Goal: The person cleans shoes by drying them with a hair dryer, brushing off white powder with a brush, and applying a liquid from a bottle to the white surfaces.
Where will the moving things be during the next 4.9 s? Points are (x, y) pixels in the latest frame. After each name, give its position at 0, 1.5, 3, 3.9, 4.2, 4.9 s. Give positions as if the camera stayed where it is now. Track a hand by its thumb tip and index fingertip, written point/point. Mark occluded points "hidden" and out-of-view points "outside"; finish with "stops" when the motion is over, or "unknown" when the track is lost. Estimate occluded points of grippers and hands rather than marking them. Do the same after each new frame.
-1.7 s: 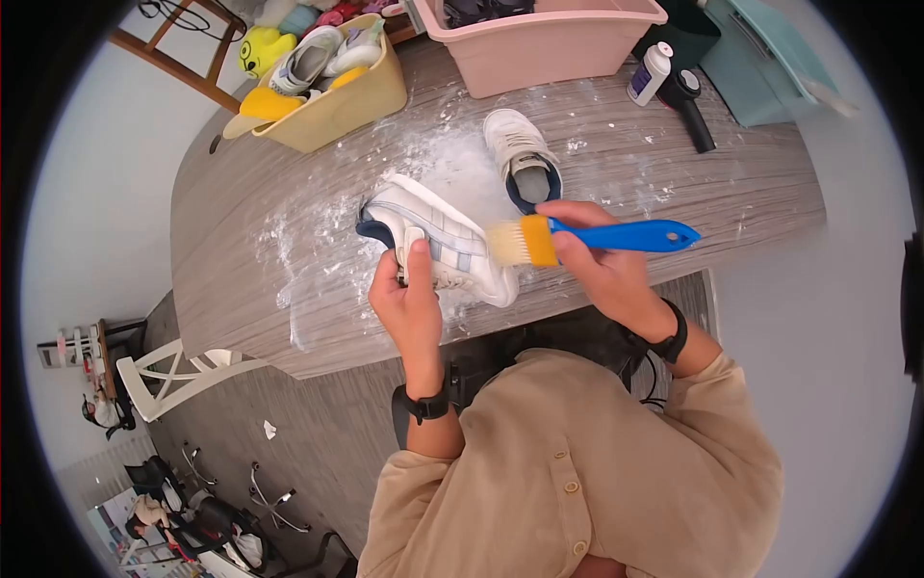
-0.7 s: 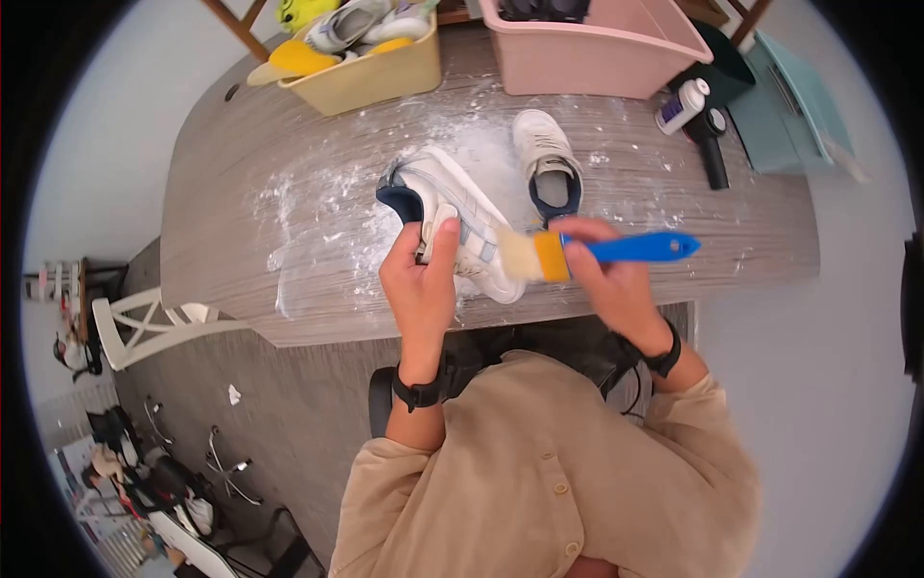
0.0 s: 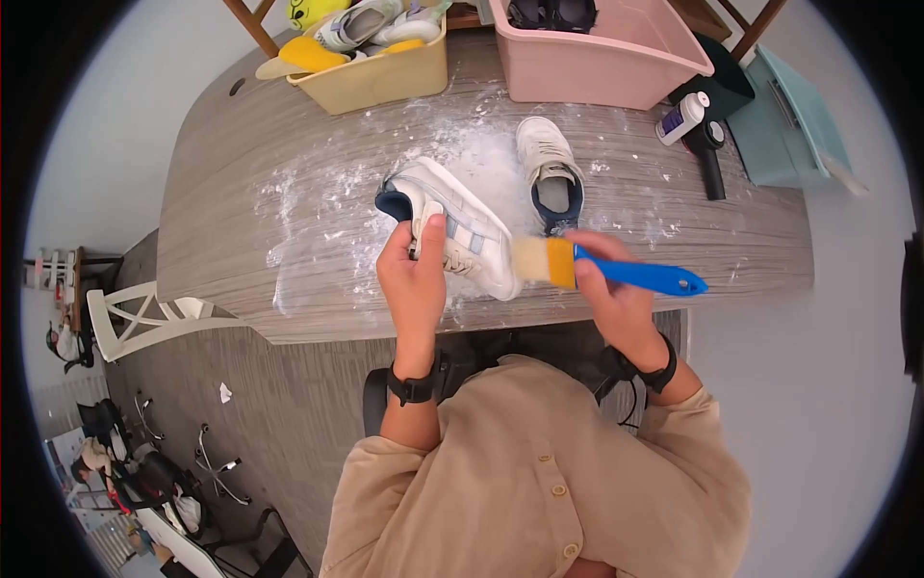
white sneaker with navy lining: (450, 227) (461, 226) (473, 209) (478, 223) (464, 222) (448, 218)
paintbrush with blue handle: (606, 270) (624, 275) (608, 268) (657, 196) (635, 254) (600, 255)
left hand: (436, 218)/(441, 232) (443, 222)/(440, 222) (433, 226)/(451, 221) (444, 223)/(447, 217) (426, 221)/(435, 220) (456, 226)/(452, 220)
right hand: (576, 269)/(570, 242) (597, 271)/(593, 240) (580, 267)/(582, 235) (647, 184)/(622, 170) (615, 245)/(599, 230) (573, 256)/(565, 231)

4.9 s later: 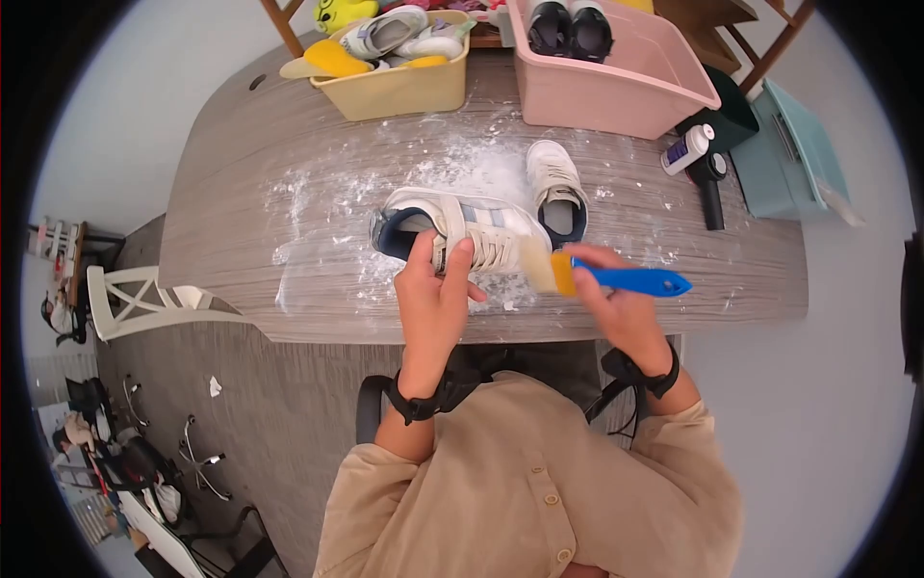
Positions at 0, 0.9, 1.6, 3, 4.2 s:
white sneaker with navy lining: (459, 231) (457, 237) (464, 231) (494, 235) (505, 243)
paintbrush with blue handle: (601, 276) (595, 280) (587, 275) (629, 246) (633, 249)
left hand: (467, 239)/(462, 234) (463, 243)/(459, 236) (464, 241)/(470, 238) (475, 254)/(485, 245) (469, 247)/(486, 249)
right hand: (575, 276)/(569, 251) (568, 283)/(561, 260) (563, 273)/(561, 241) (600, 245)/(606, 208) (610, 247)/(614, 209)

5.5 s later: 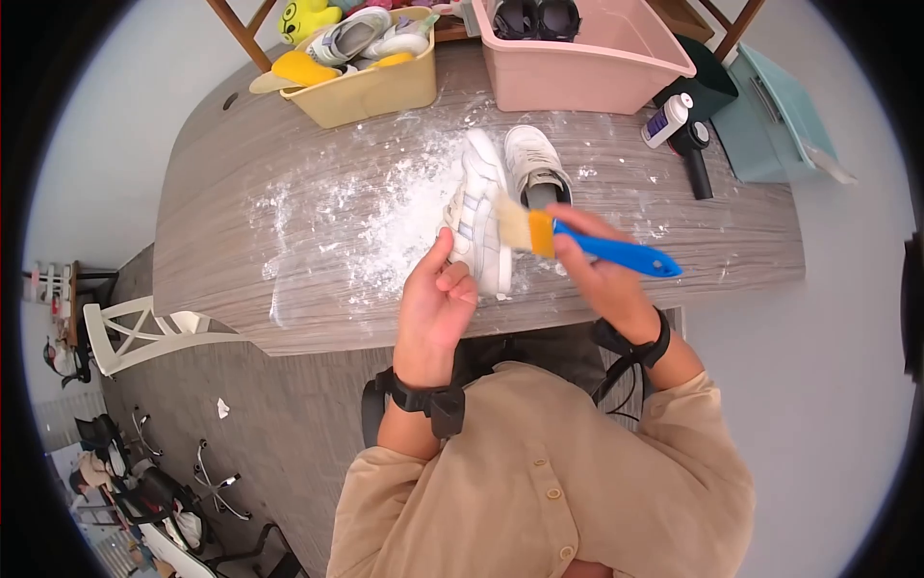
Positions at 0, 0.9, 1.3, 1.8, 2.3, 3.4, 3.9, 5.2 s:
white sneaker with navy lining: (479, 211) (418, 189) (468, 173) (484, 182) (484, 182) (481, 175) (481, 176) (353, 214)
white sneaker with navy lining: (537, 169) (537, 169) (537, 169) (537, 169) (537, 169) (540, 177) (538, 179) (407, 177)
paintbrush with blue handle: (585, 243) (636, 257) (720, 224) (587, 117) (573, 128) (597, 129) stops
white bottle with blue label: (666, 120) (666, 120) (666, 120) (666, 120) (666, 120) (670, 118) (667, 118) (653, 144)
left hand: (437, 235)/(447, 230) (381, 203)/(402, 181) (453, 181)/(469, 160) (504, 224)/(500, 202) (517, 262)/(512, 229) (530, 243)/(531, 218) (525, 238)/(523, 219) (449, 230)/(436, 189)
right hand: (555, 242)/(550, 213) (621, 248)/(615, 233) (713, 222)/(713, 216) (611, 120)/(602, 111) (581, 121)/(579, 122) (651, 121)/(672, 126) (656, 123)/(669, 125) (647, 165)/(657, 126)

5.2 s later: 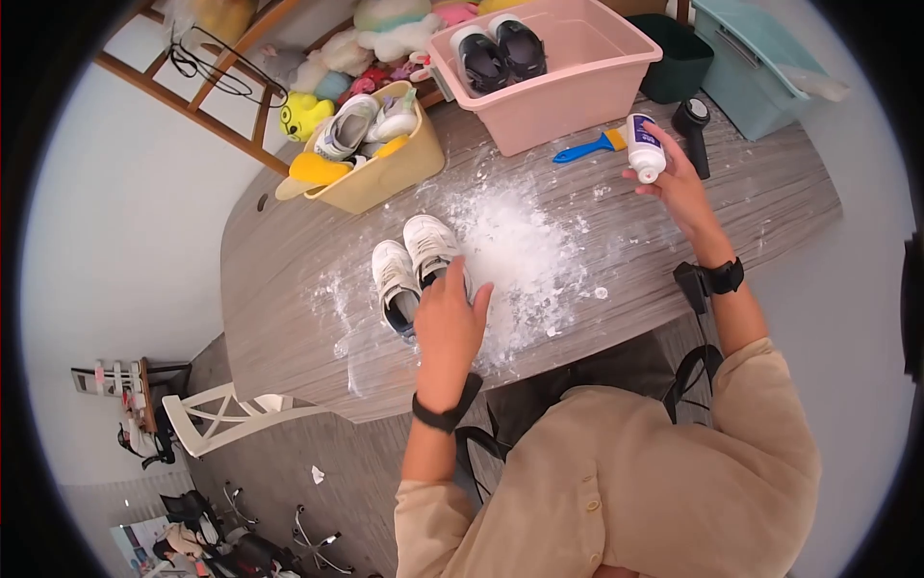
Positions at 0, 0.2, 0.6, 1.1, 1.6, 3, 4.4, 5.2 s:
white sneaker with navy lining: (433, 253) (431, 250) (529, 237) (526, 241) (526, 277) (530, 278) (525, 275) (523, 274)
white bottle with blue label: (644, 147) (652, 151) (631, 181) (693, 137) (676, 183) (620, 203) (603, 258) (586, 293)
left hand: (483, 289)/(461, 256) (478, 266)/(454, 232) (574, 263)/(565, 238) (553, 258)/(511, 227) (521, 295)/(504, 261) (539, 280)/(528, 268) stops
right hand: (646, 170)/(644, 126) (660, 182)/(653, 132) (647, 177)/(631, 160) (694, 143)/(687, 129) (685, 177)/(665, 177) (638, 193)/(607, 206) (590, 275)/(585, 254) (582, 312)/(565, 277)

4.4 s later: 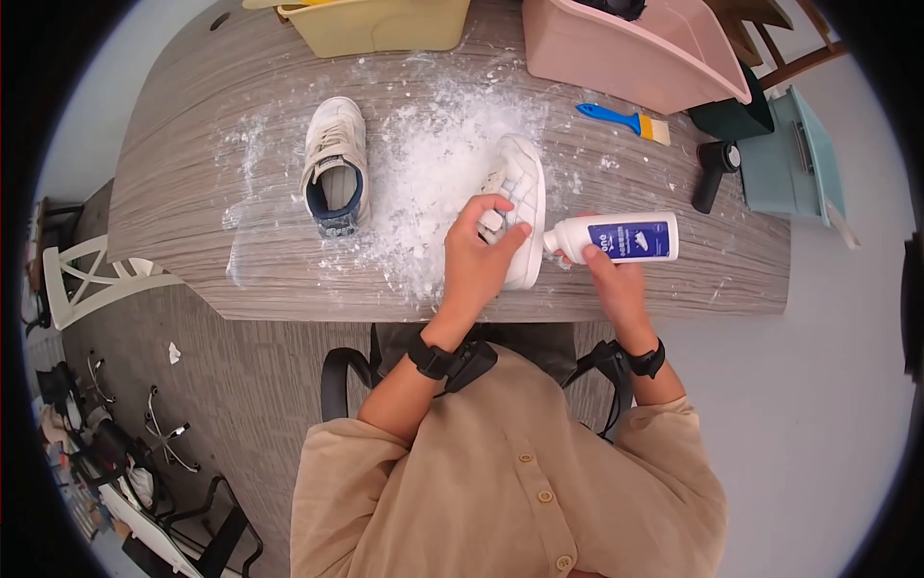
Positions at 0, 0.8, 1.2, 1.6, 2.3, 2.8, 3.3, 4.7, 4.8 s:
white bottle with blue label: (615, 238) (597, 271) (611, 215) (606, 259) (592, 280) (590, 280) (593, 264) (600, 216) (601, 213)
right hand: (581, 246)/(581, 219) (562, 283)/(563, 237) (623, 197)/(585, 208) (575, 272)/(577, 232) (561, 286)/(561, 248) (560, 283)/(562, 249) (564, 265)/(569, 231) (564, 217)/(573, 186) (565, 213)/(573, 185)

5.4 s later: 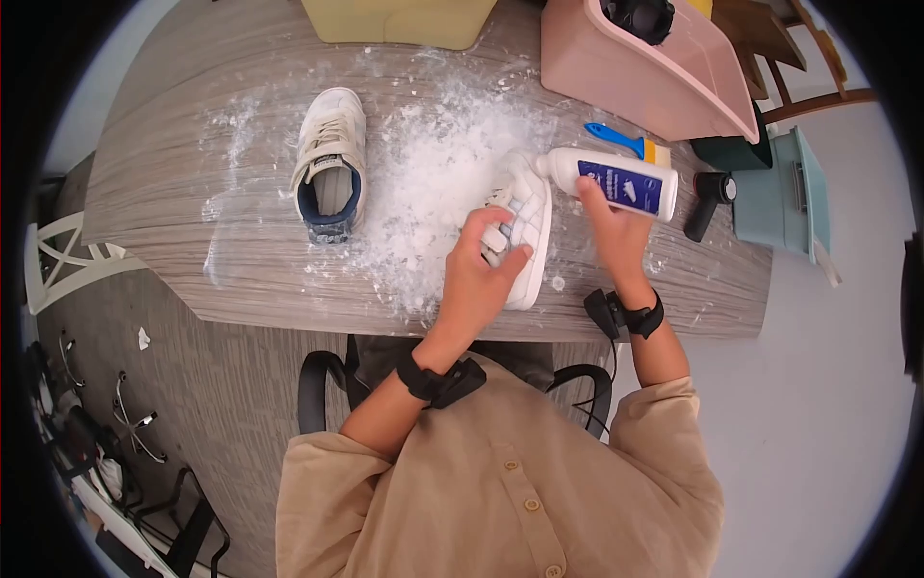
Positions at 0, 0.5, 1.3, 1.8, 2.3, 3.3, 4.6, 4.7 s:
white sneaker with navy lining: (520, 227) (520, 232) (553, 281) (547, 279) (537, 285) (528, 300) (520, 306) (523, 308)
white bottle with blue label: (611, 182) (662, 206) (672, 340) (674, 341) (686, 339) (707, 302) (694, 290) (693, 287)
left hand: (524, 247)/(510, 216) (502, 233)/(507, 209) (558, 298)/(550, 255) (553, 302)/(551, 260) (551, 312)/(554, 268) (548, 340)/(568, 309) (542, 325)/(577, 299) (542, 328)/(578, 307)
right hand: (582, 180)/(585, 172) (646, 204)/(633, 185) (630, 333)/(655, 288) (631, 335)/(658, 289) (648, 333)/(662, 276) (684, 299)/(691, 282) (680, 290)/(681, 274) (679, 291)/(685, 268)

